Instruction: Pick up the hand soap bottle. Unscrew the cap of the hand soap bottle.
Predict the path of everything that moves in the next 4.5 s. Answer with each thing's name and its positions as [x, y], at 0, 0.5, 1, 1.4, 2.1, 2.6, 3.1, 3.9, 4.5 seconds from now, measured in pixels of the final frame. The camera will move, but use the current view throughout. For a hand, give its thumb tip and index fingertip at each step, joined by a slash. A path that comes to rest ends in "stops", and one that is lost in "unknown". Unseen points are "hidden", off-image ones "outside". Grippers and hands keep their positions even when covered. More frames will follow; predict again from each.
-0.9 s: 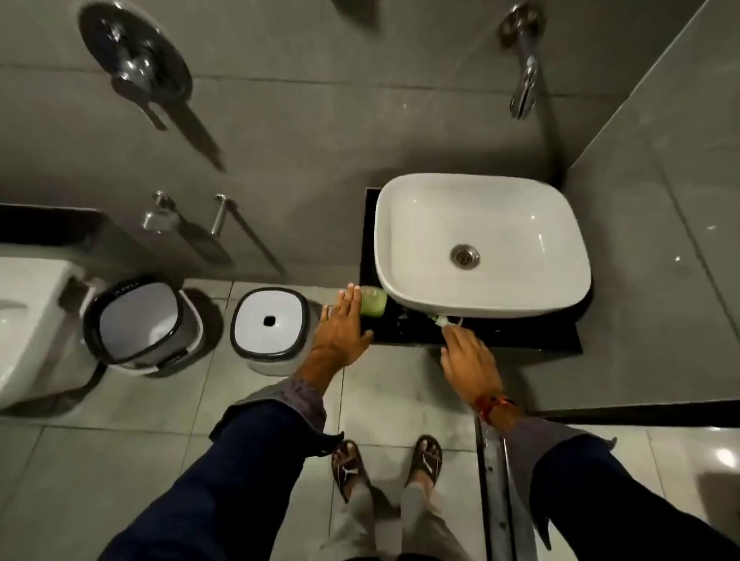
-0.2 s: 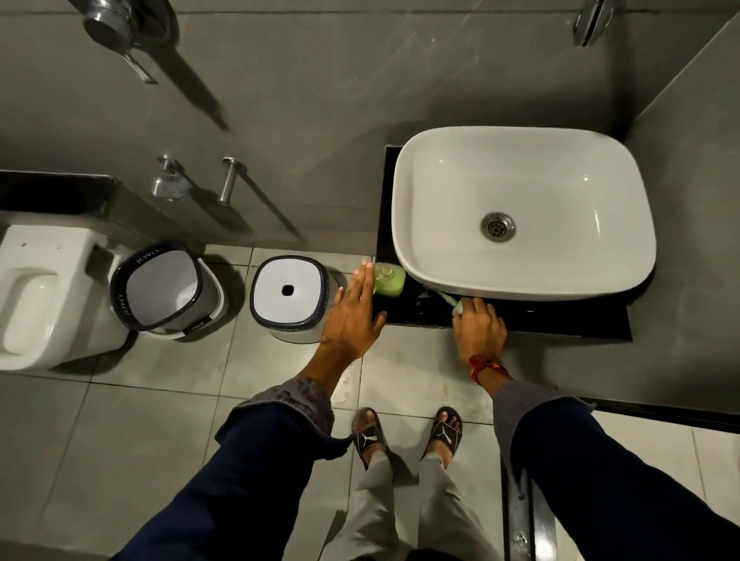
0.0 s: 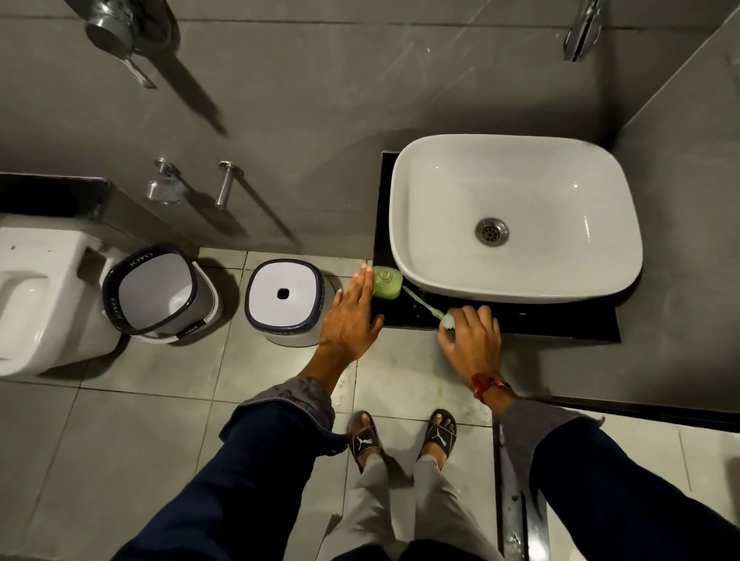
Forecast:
soap pump cap with tube: [445, 319] [422, 287] [409, 281] [381, 279] [375, 276] [371, 275] [377, 281] stops
left hand: [381, 316]/[367, 269] [380, 316]/[368, 268] [383, 317]/[366, 271] [382, 319]/[367, 276] [382, 319]/[368, 276] [381, 319]/[367, 276] [381, 324]/[366, 278] [387, 326]/[368, 279] [391, 328]/[369, 282]
right hand: [448, 330]/[455, 322] [421, 293]/[430, 280] [404, 287]/[411, 272] [376, 279]/[392, 270] [370, 273]/[386, 281] [370, 277]/[388, 277] [380, 285]/[391, 278] [371, 281]/[393, 272] [377, 284]/[394, 269]

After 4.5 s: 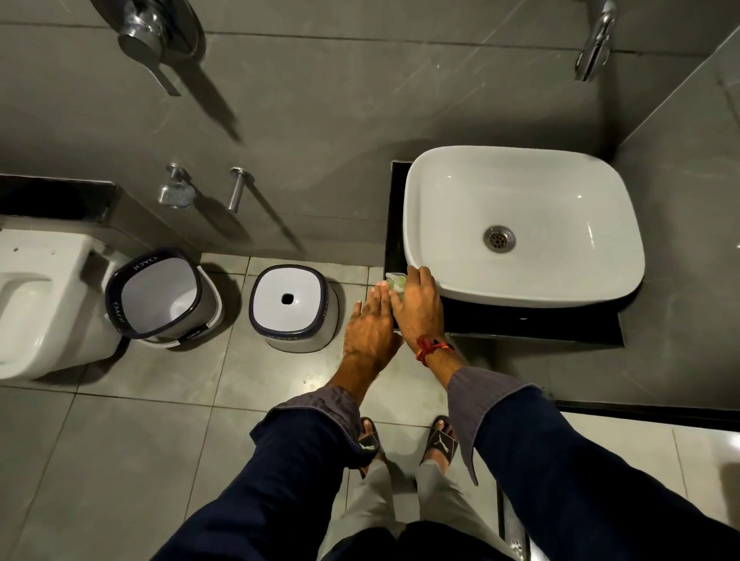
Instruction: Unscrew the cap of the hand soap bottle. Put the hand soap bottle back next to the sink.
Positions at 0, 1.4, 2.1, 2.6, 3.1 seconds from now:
left hand: [406, 330]/[384, 285] [402, 334]/[384, 287] [391, 327]/[381, 283] [381, 317]/[386, 277] [382, 318]/[383, 283]
right hand: [394, 287]/[410, 273] [395, 284]/[399, 277] [424, 331]/[423, 300] [411, 319]/[410, 284] [411, 329]/[415, 287]

